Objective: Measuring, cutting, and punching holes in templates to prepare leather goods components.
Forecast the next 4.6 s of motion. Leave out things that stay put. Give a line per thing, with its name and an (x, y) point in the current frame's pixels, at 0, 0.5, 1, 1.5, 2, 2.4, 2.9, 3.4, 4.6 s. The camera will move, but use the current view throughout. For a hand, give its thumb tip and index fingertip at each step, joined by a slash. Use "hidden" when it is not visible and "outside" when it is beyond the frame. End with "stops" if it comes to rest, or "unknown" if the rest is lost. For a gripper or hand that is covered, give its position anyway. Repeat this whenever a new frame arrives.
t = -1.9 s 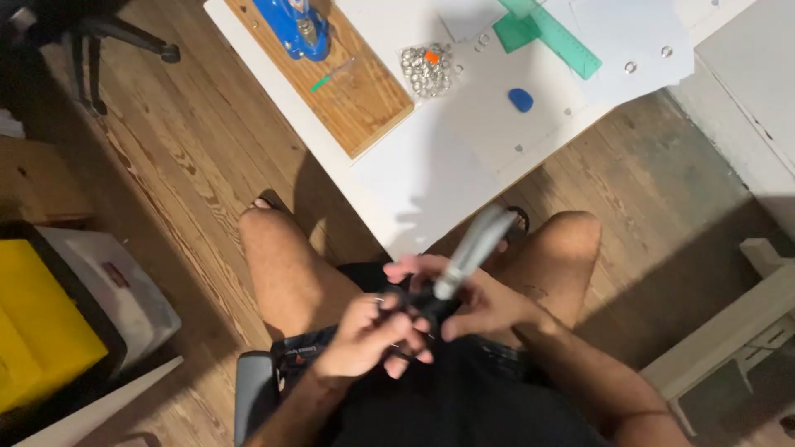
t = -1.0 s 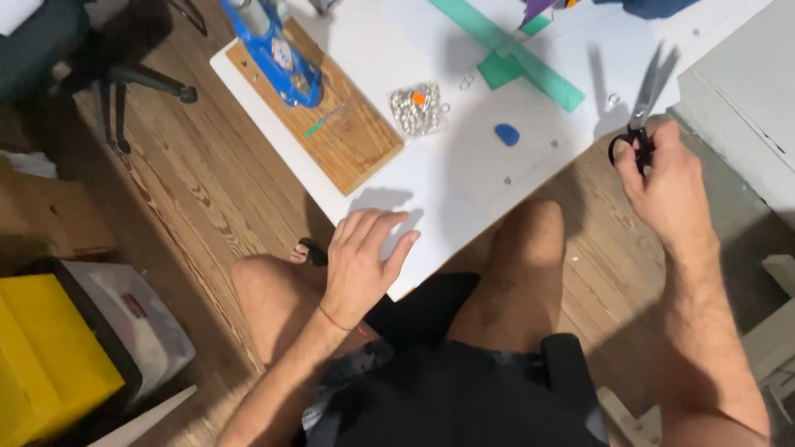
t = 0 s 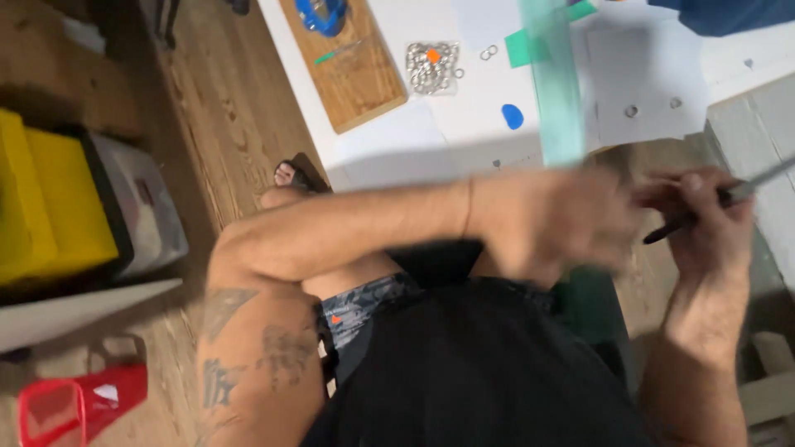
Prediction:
black-handled scissors: (727, 196) (585, 198) (584, 207) (521, 223) (502, 218) (498, 245) (549, 240) (589, 186) (593, 195)
green transparent ruler: (556, 93) (474, 219) (352, 231) (353, 224) (360, 204) (332, 205) (343, 232) (440, 202) (462, 190)
left hand: (578, 267)/(608, 271) (447, 279)/(428, 220) (312, 242)/(309, 234) (314, 237)/(312, 233) (322, 248)/(328, 240) (396, 239)/(386, 238) (422, 241)/(402, 216) (485, 236)/(485, 212) (361, 209)/(355, 180)
right hand: (686, 179)/(684, 189) (553, 168)/(561, 154) (537, 182)/(554, 209) (476, 208)/(500, 232) (463, 215)/(463, 210) (458, 261)/(451, 241) (516, 257)/(510, 244) (559, 165)/(560, 188) (588, 149)/(584, 163)

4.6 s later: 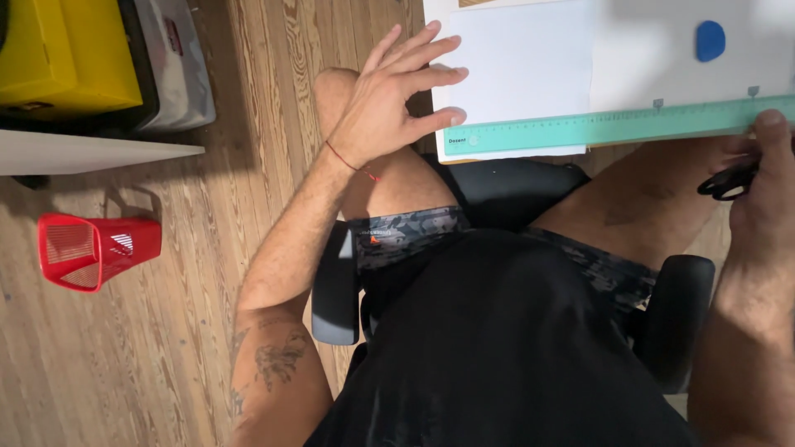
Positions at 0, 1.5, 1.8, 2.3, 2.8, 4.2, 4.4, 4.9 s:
black-handled scissors: (743, 176) (765, 173) (791, 164) (621, 284) (612, 273) outside (787, 8) outside
green transparent ruler: (621, 127) (652, 119) (678, 112) (649, 123) (663, 128) hidden outside outside
white square template sheet: (517, 75) (517, 75) (517, 75) (517, 75) (517, 75) (517, 75) (519, 84) (409, 21)
left hand: (466, 118)/(466, 76) (458, 145)/(469, 78) (457, 147)/(467, 72) (458, 146)/(468, 73) (459, 145)/(474, 71) (463, 73)/(411, 33) (468, 105)/(438, 107) (356, 65)/(360, 53)
right hand: (770, 116)/(751, 132) (759, 122)/(744, 144) (786, 120)/(751, 145) (597, 284)/(570, 264) (635, 297)/(591, 307) outside outside (765, 14)/outside

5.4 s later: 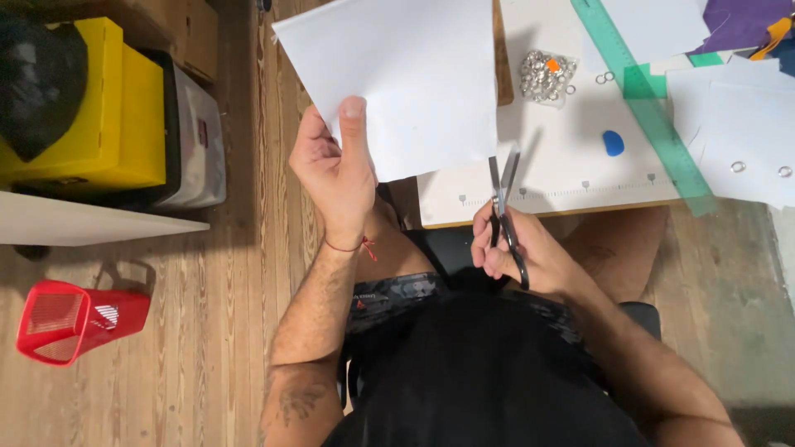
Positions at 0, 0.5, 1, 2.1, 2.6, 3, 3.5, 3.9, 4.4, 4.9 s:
black-handled scissors: (501, 207) (497, 198) (500, 198) (500, 193) (501, 193) (504, 193) (507, 191) (512, 185) stops
white square template sheet: (404, 84) (411, 96) (411, 102) (413, 108) (413, 102) (429, 107) (431, 114) (439, 122) (441, 127) (443, 132)
left hand: (351, 101)/(355, 103) (361, 106)/(365, 109) (360, 116)/(359, 103) (362, 122)/(360, 109) (364, 118)/(364, 114) (376, 123)/(376, 121) (382, 133)/(383, 130) (396, 143)/(393, 141) (396, 146)/(394, 145) (392, 155)/(389, 152)
right hand: (483, 258)/(472, 239) (474, 253)/(471, 227) (473, 247)/(478, 230) (466, 239)/(484, 233) (465, 236)/(482, 243) (468, 240)/(486, 242) (468, 232)/(488, 241) (473, 228)/(492, 235) (470, 220)/(491, 232) (476, 222)/(492, 233)

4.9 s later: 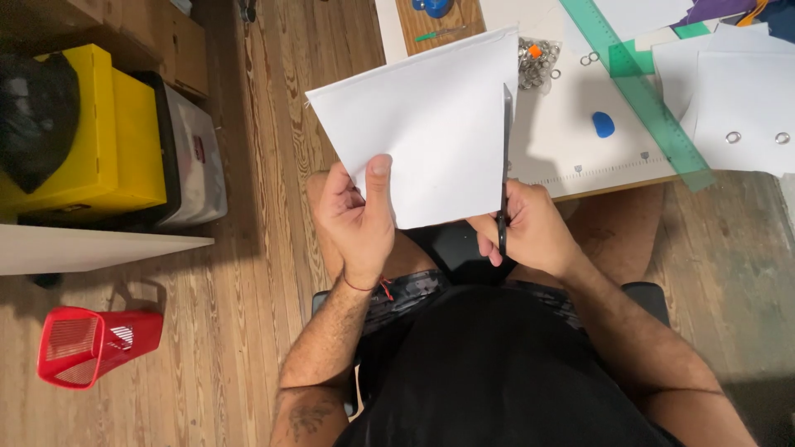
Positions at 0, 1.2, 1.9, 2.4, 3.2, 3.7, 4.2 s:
black-handled scissors: (504, 174) (519, 163) (521, 157) (513, 151) (636, 127) (623, 99) (625, 108)
white square template sheet: (425, 132) (438, 152) (448, 156) (452, 140) (376, 154) (419, 171) (440, 146)
left hand: (375, 159)/(371, 156) (398, 171)/(396, 169) (407, 174)/(403, 171) (420, 154)/(421, 157) (345, 177)/(352, 172) (377, 188)/(385, 174) (384, 173)/(399, 169)
right hand: (468, 218)/(485, 228) (479, 223)/(492, 216) (484, 209)/(496, 213) (484, 192)/(490, 192) (629, 168)/(654, 146) (628, 137)/(636, 120) (491, 169)/(483, 163)

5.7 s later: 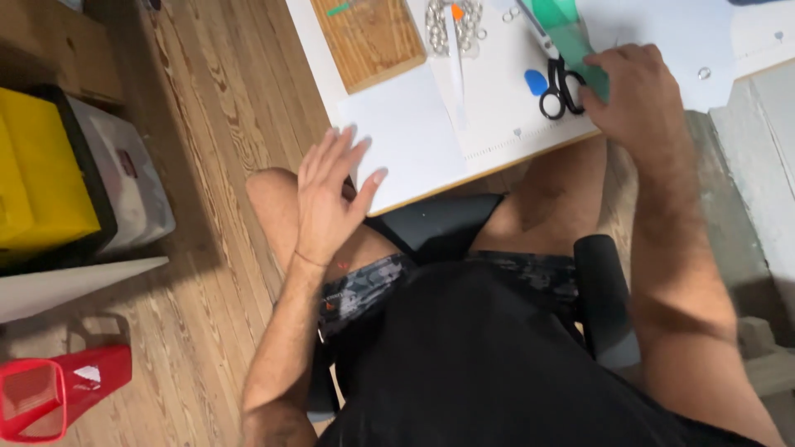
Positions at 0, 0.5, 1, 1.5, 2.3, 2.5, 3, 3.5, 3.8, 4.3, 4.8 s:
green transparent ruler: (565, 31) (571, 47) (542, 63) (463, 172) (455, 141) (453, 136) (454, 128) (447, 128) stops
left hand: (381, 176)/(370, 141) (369, 205)/(360, 183) (414, 244)/(391, 203) (397, 239)/(380, 224) (432, 245)/(403, 206) (431, 240)/(400, 199) (428, 233)/(398, 197) (425, 232)/(398, 196) (422, 231)/(398, 197) (421, 230)/(397, 197) (427, 226)/(404, 191)
right hand: (586, 90)/(589, 58) (584, 81)/(607, 60) (586, 144)/(587, 100) (531, 184)/(513, 151) (536, 141)/(520, 134) (534, 131)/(518, 131) stops

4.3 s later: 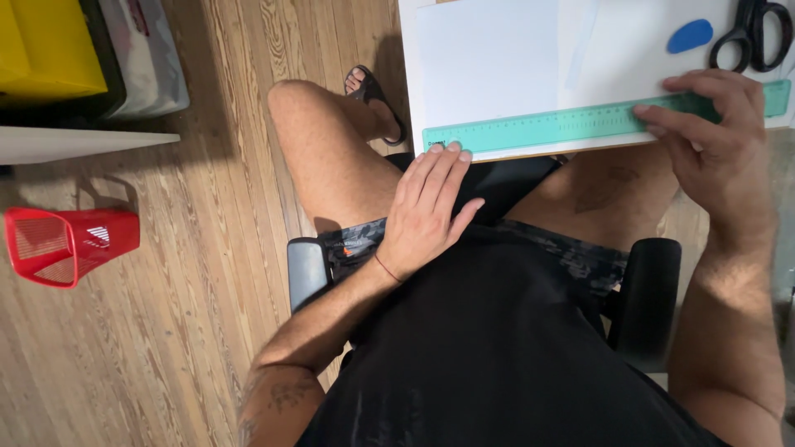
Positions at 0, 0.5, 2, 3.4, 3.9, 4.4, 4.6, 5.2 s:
blue tailor's chalk: (689, 36) (689, 36) (634, 56) (525, 111) (527, 81) (475, 109) (472, 115) (472, 118)
left hand: (482, 200)/(466, 155) (490, 198)/(476, 150) (508, 217)/(477, 146) stops
right hand: (648, 116)/(640, 107) (653, 113)/(638, 107) (611, 67)/(622, 55) (518, 114)/(509, 109) (522, 85)/(510, 77) (470, 111)/(458, 104) (468, 116)/(455, 110) (467, 120)/(454, 115)

